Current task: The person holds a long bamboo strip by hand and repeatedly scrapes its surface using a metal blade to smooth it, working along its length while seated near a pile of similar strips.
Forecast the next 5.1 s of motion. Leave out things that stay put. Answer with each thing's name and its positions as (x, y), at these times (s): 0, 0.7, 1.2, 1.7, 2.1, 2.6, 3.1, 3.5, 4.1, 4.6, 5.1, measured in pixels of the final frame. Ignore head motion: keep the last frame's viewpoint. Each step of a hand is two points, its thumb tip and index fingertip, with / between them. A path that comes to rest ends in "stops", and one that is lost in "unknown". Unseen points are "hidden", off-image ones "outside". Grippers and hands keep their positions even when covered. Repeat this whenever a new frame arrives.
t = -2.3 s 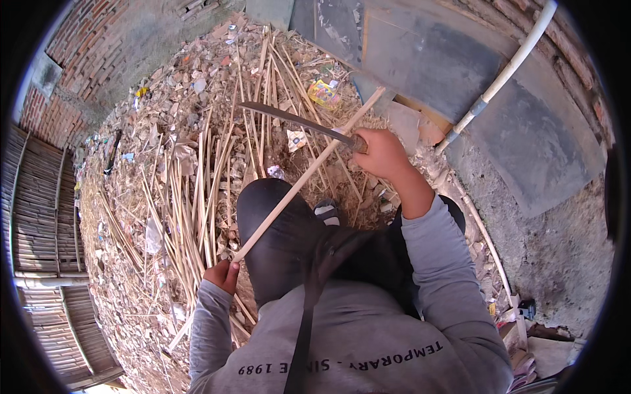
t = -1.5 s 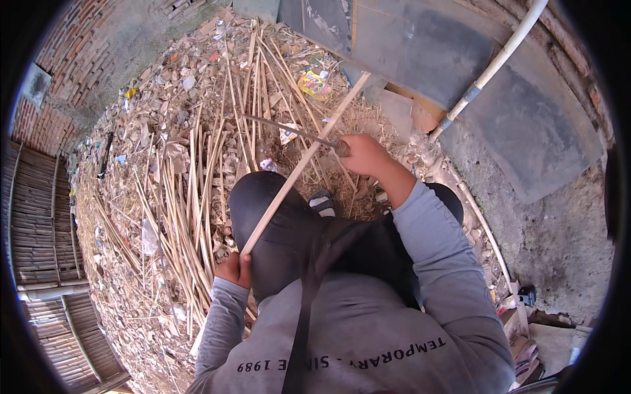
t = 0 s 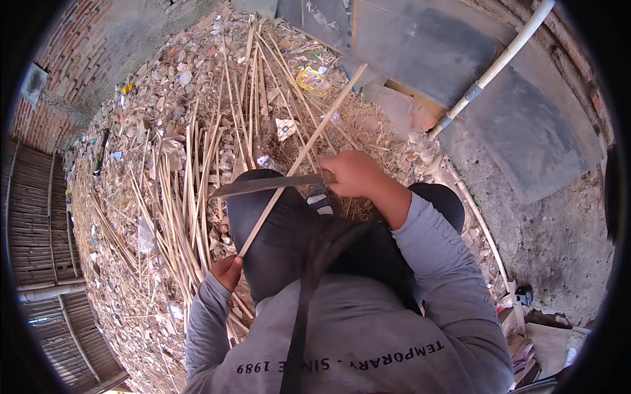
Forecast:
long metal knife: (274, 183) (277, 171) (299, 113) (284, 143) (283, 149) (277, 158) (286, 138) (282, 149) (286, 143) (282, 142) (279, 159)
left hand: (240, 255)/(244, 268) (241, 252)/(242, 265) (244, 262)/(236, 263) (238, 255)/(237, 262) (240, 257)/(238, 262) (239, 256)/(237, 266) (241, 255)/(238, 263) (239, 255)/(237, 262) (236, 255)/(234, 261) (237, 250)/(235, 257) (237, 254)/(233, 263)
right hand: (334, 180)/(332, 173) (332, 171)/(332, 159) (350, 149)/(350, 134) (341, 161)/(339, 149) (339, 164)/(335, 155) (336, 173)/(330, 158) (341, 165)/(339, 153) (339, 167)/(337, 158) (339, 165)/(338, 156) (333, 165)/(332, 157) (338, 163)/(340, 153)

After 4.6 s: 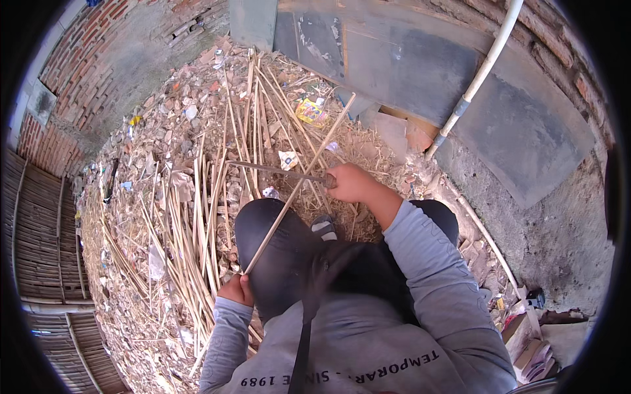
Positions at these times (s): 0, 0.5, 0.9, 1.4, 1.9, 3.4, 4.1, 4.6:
long bamboo strip: (286, 208) (285, 212) (290, 213) (286, 212) (282, 215) (271, 225) (266, 231) (265, 232)
long metal knife: (283, 172) (281, 188) (290, 183) (319, 133) (318, 132) (296, 180) (297, 160) (299, 156)
left hand: (245, 274)/(243, 281) (245, 278)/(241, 287) (244, 278)/(240, 285) (242, 276)/(238, 284) (237, 277)/(239, 288) (227, 292)/(234, 306) (225, 285)/(226, 303) (220, 278)/(221, 294)
right hand: (331, 191)/(330, 184) (336, 189)/(337, 180) (343, 187)/(342, 177) (352, 165)/(352, 153) (363, 158)/(361, 148) (344, 185)/(341, 175) (344, 182)/(339, 171) (344, 174)/(343, 162)

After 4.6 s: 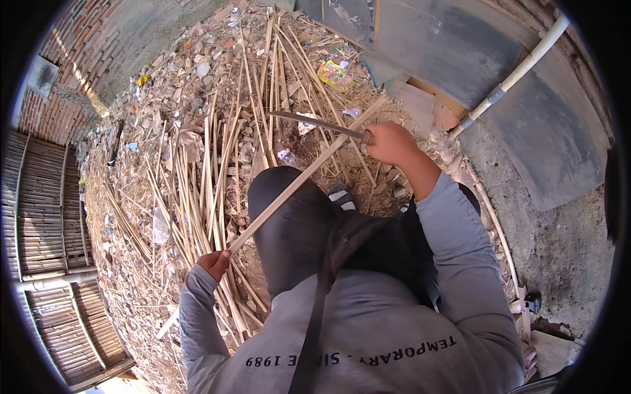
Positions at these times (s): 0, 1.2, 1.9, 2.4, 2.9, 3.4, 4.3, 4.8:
long bamboo strip: (278, 202) (291, 188) (296, 191) (297, 188) (301, 184) (304, 178) (297, 175) (304, 175)
long metal knife: (321, 123) (341, 121) (325, 146) (325, 145) (359, 105) (357, 92) (310, 154) (328, 120)
left hand: (228, 251)/(228, 267) (233, 237)/(228, 250) (251, 232)/(241, 245) (250, 232)/(241, 244) (253, 233)/(244, 244) (252, 233)/(246, 244) (259, 237)/(249, 243) (264, 237)/(254, 244)
right hand: (368, 146)/(367, 133) (393, 150)/(391, 139) (378, 163)/(374, 157) (376, 163)/(375, 155) (393, 136)/(396, 130) (392, 133)/(393, 121) (365, 167)/(362, 158) (374, 152)/(377, 146)

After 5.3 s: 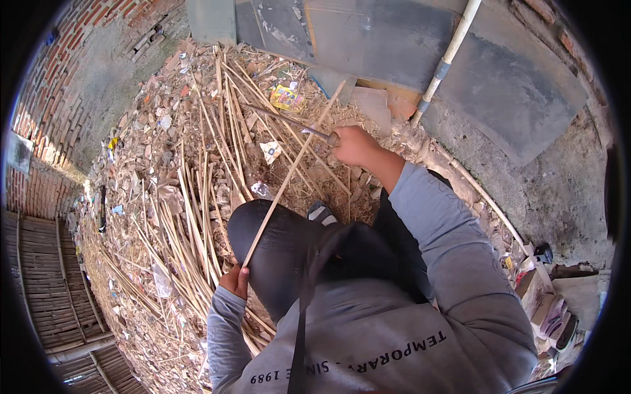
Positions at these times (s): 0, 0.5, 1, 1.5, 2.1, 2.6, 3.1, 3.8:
long bamboo strip: (275, 202) (271, 189) (268, 198) (278, 199) (271, 201) (274, 199) (278, 202) (277, 196)
long metal knife: (291, 121) (285, 121) (272, 155) (295, 132) (276, 144) (292, 121) (312, 111) (296, 115)
right hand: (335, 149)/(334, 141) (339, 148)/(338, 134) (327, 163)/(324, 155) (344, 153)/(342, 148) (335, 159)/(333, 147) (342, 145)/(341, 134) (351, 140)/(350, 132) (346, 136)/(346, 128)

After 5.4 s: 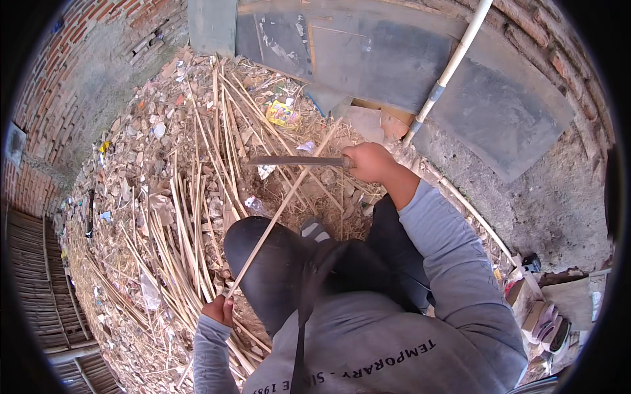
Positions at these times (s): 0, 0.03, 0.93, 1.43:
long bamboo strip: (266, 232) (267, 234) (266, 226) (264, 205)
long metal knife: (301, 161) (302, 172) (307, 126) (278, 179)
left hand: (230, 299)/(225, 306) (230, 299)/(225, 306) (231, 297)/(224, 303) (242, 274)/(239, 274)
right hand: (356, 169)/(350, 159) (358, 166)/(353, 155) (357, 154)/(355, 141) (336, 187)/(333, 178)

